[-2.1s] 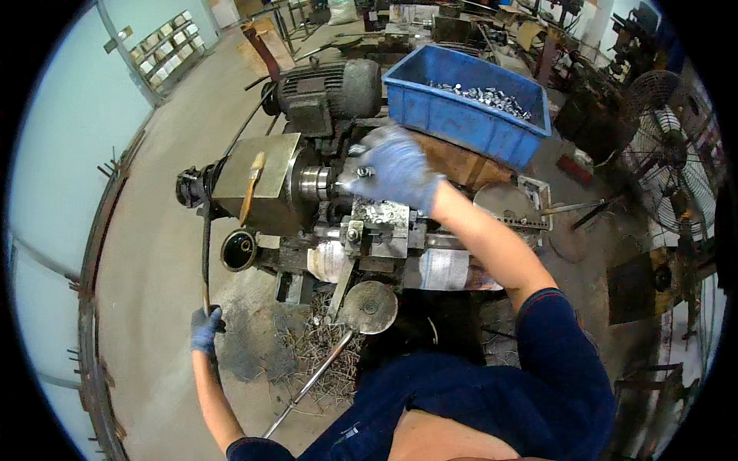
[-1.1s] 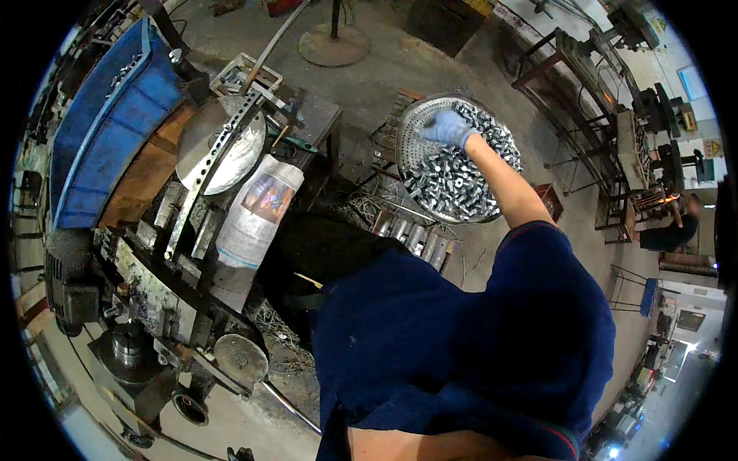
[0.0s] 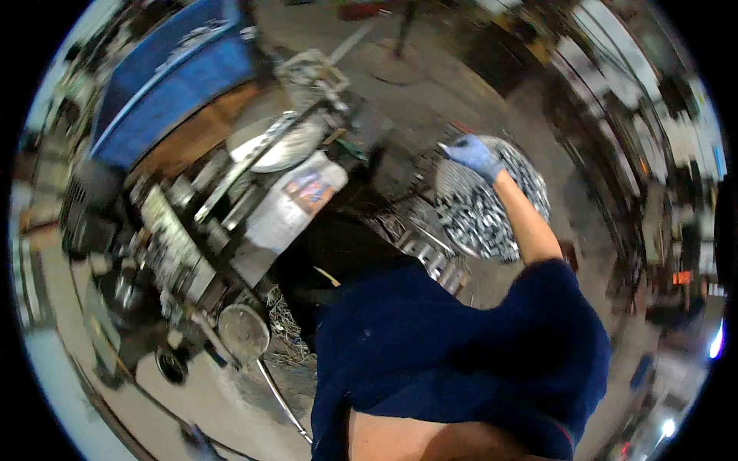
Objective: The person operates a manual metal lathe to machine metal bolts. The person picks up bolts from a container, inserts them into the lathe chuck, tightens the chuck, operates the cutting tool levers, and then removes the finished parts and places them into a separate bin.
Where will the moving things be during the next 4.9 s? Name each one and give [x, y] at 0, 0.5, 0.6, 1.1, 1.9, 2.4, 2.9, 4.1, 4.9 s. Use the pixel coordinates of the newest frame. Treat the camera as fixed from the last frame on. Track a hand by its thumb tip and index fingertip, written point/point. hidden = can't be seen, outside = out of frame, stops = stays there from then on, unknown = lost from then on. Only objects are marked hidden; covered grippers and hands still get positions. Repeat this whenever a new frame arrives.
long curved chuck lever: [159, 406] outside outside [199, 445] [204, 436] stops
steel carriage feed lever: [352, 41] [352, 41] [352, 41] [352, 41] hidden hidden [352, 43] [430, 121] [353, 44]
lathe carriage with tool post: [175, 248] [175, 248] [175, 248] [175, 248] [175, 248] [175, 248] [175, 248] [164, 261] [179, 254]
shiny metal bolt: [445, 148] [206, 292] [203, 294] [139, 265] [139, 248] [148, 259] stops
left hand: [192, 423]/[186, 423] [183, 314]/[201, 293] [185, 319]/[204, 305] [191, 423]/[185, 419] [226, 451]/[225, 452] [206, 389]/[203, 389] [220, 361]/[216, 361] [290, 369]/[284, 369] [219, 357]/[212, 358]
right hand: [435, 149]/[447, 153] [221, 328]/[209, 323] [226, 342]/[214, 326] [158, 300]/[148, 267] [138, 288]/[137, 266] [143, 261]/[140, 240] [330, 70]/[332, 49] [397, 120]/[410, 112] [364, 133]/[371, 106]

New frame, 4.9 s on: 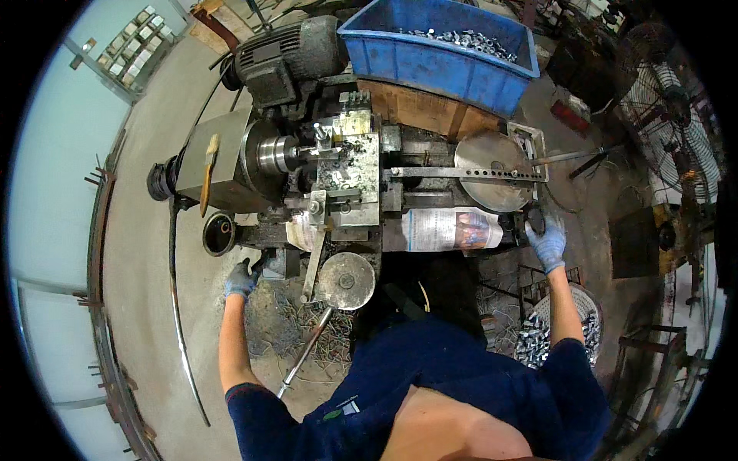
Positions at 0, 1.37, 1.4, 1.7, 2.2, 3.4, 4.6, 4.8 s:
long curved chuck lever: [175, 300] [193, 300] [193, 297] [186, 282] [176, 197] hidden [193, 300] [193, 299]
shiny metal bolt: [302, 152] [290, 151] [290, 149] [364, 73] hidden hidden hidden hidden
shiny metal bolt: hidden hidden hidden hidden hidden [545, 315] [350, 162] [295, 151]
left hand: [262, 267]/[254, 262] [214, 321]/[197, 322] [212, 321]/[197, 322] [202, 303]/[203, 301] [185, 279]/[191, 284] [197, 269]/[201, 266] [210, 324]/[207, 318] [213, 328]/[209, 322]
right hand: [529, 225]/[546, 210] [294, 184]/[300, 161] [293, 183]/[302, 159] [353, 102]/[376, 76] [500, 250]/[510, 242] [547, 315]/[554, 319] [360, 188]/[360, 182] [295, 190]/[311, 161]

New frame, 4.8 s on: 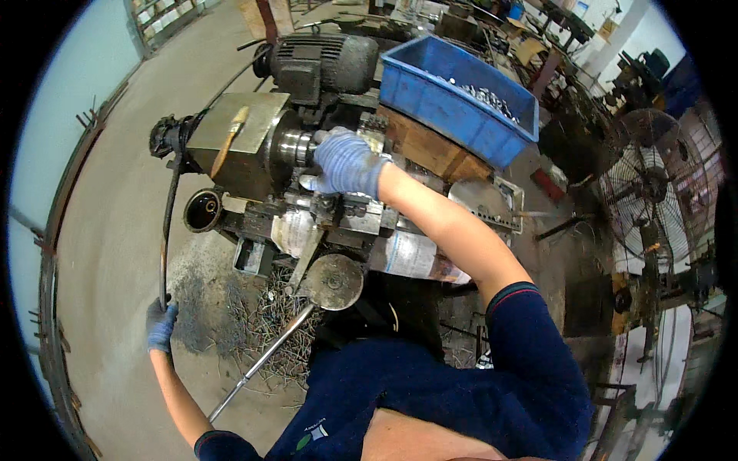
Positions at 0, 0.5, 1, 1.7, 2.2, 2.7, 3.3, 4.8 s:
long curved chuck lever: [163, 267] [163, 263] [129, 258] [142, 270] [142, 270] [142, 270] [142, 270] [149, 239]
steel cross-slide lever with round hub: [261, 361] [261, 361] [261, 361] [261, 361] [261, 361] [272, 339] [269, 340] [267, 349]
steel carriage feed lever: [544, 214] [544, 214] [544, 214] [544, 214] [548, 216] [543, 282] [543, 280] [553, 218]
lathe carriage with tool post: [360, 205] [360, 205] [360, 205] [360, 205] [360, 205] [358, 184] stops
left hand: [173, 305]/[169, 298] [174, 304]/[166, 301] [124, 287]/[121, 284] [242, 257]/[239, 252] [240, 286]/[237, 277] [295, 337]/[288, 329] [291, 339]/[277, 338] [157, 242]/[151, 234]
right hand: [308, 184]/[328, 163] [288, 164]/[296, 147] [293, 164]/[308, 146] [476, 202]/[483, 198] [528, 223]/[539, 206] [518, 262]/[530, 264] [522, 261]/[533, 259] [324, 176]/[338, 155]

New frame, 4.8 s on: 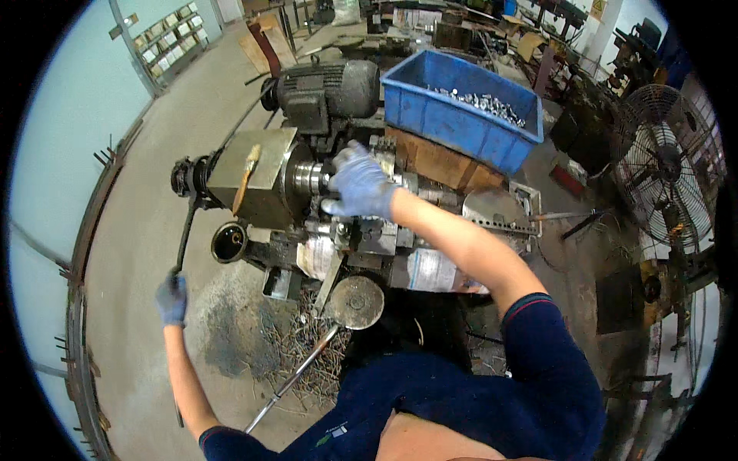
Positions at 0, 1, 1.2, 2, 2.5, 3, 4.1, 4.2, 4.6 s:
long curved chuck lever: [176, 277] [193, 279] [204, 256] [202, 247] [172, 257] [191, 294] [179, 303] [166, 298] [174, 298]
shiny metal bolt: hidden hidden hidden [537, 368] [561, 343] [493, 211] [329, 186] stops
left hand: [184, 278]/[178, 271] [196, 304]/[196, 302] [194, 302]/[198, 300] [205, 289]/[205, 289] [181, 295]/[185, 296] [200, 315]/[197, 310] [180, 337]/[176, 333] [165, 329]/[162, 326] [190, 289]/[185, 286]
right hand: [334, 205]/[346, 183] [499, 167]/[508, 150] [568, 262]/[573, 264] [541, 366]/[551, 370] [568, 340]/[564, 336] [504, 228]/[495, 222] [292, 173]/[309, 167] [291, 173]/[308, 167] [329, 163]/[344, 157]

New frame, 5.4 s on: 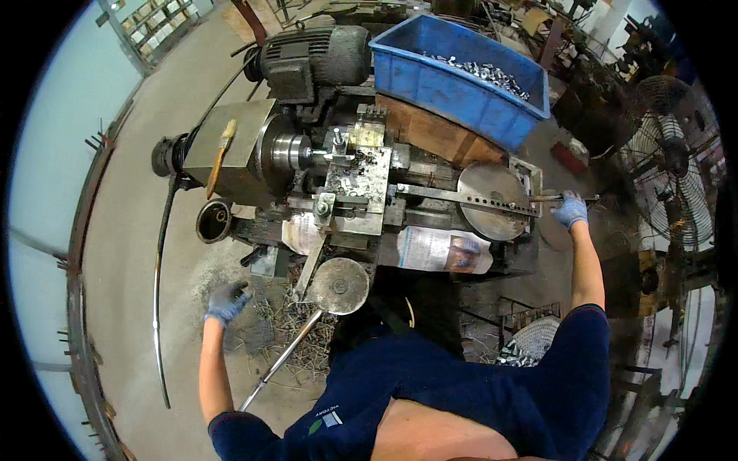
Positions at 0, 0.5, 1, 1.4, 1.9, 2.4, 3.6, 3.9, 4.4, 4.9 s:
long curved chuck lever: [157, 277] [157, 277] [157, 277] [157, 277] [157, 277] [157, 277] [177, 276] [178, 287] [177, 288] [179, 300]
steel cross-slide lever with round hub: [281, 360] [286, 344] [283, 345] [282, 354] stops
steel carriage feed lever: [570, 198] [567, 280] [565, 282] [564, 199] [568, 200] [568, 200] hidden hidden hidden hidden
shiny metal bolt: [316, 153] [316, 153] [316, 153] [316, 153] [316, 153] [316, 153] [454, 45] hidden hidden hidden
left hand: [249, 296]/[245, 286] [308, 339]/[296, 335] [304, 340]/[294, 336] [307, 335]/[303, 326] [263, 254]/[254, 255] [250, 263]/[243, 263] [193, 303]/[194, 301] [193, 302]/[193, 309] [190, 303]/[189, 304] [189, 304]/[191, 310]
right hand: [553, 211]/[564, 192] [542, 256]/[554, 260] [542, 260]/[553, 261] [535, 204]/[551, 190] [519, 271]/[529, 270] [478, 196]/[485, 186] [437, 82]/[453, 63] [488, 106]/[503, 84] [494, 100]/[510, 77] [509, 99]/[520, 86]

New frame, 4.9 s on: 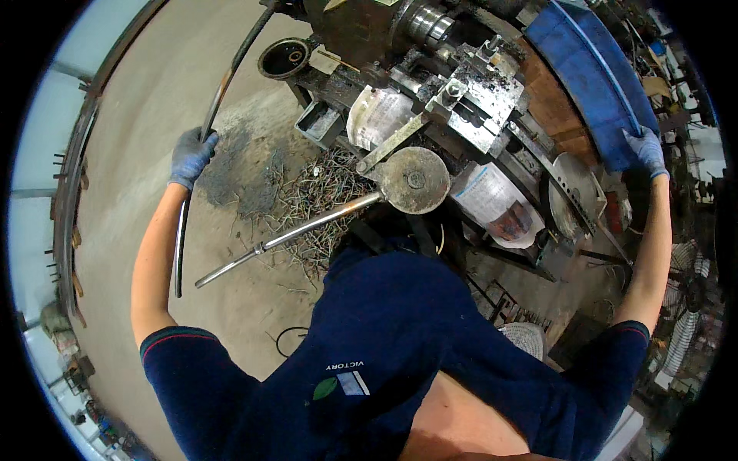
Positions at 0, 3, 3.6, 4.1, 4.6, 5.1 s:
long curved chuck lever: [211, 118] [216, 68] [225, 71] [219, 99] [217, 102] [213, 109]
slatted metal stool: hidden [383, 367] [376, 365] [351, 389] [338, 397] [374, 400]
left hand: [216, 131]/[214, 139] [198, 96]/[191, 105] [229, 84]/[223, 82] [227, 100]/[221, 100] [220, 108]/[217, 108] [223, 116]/[216, 117]

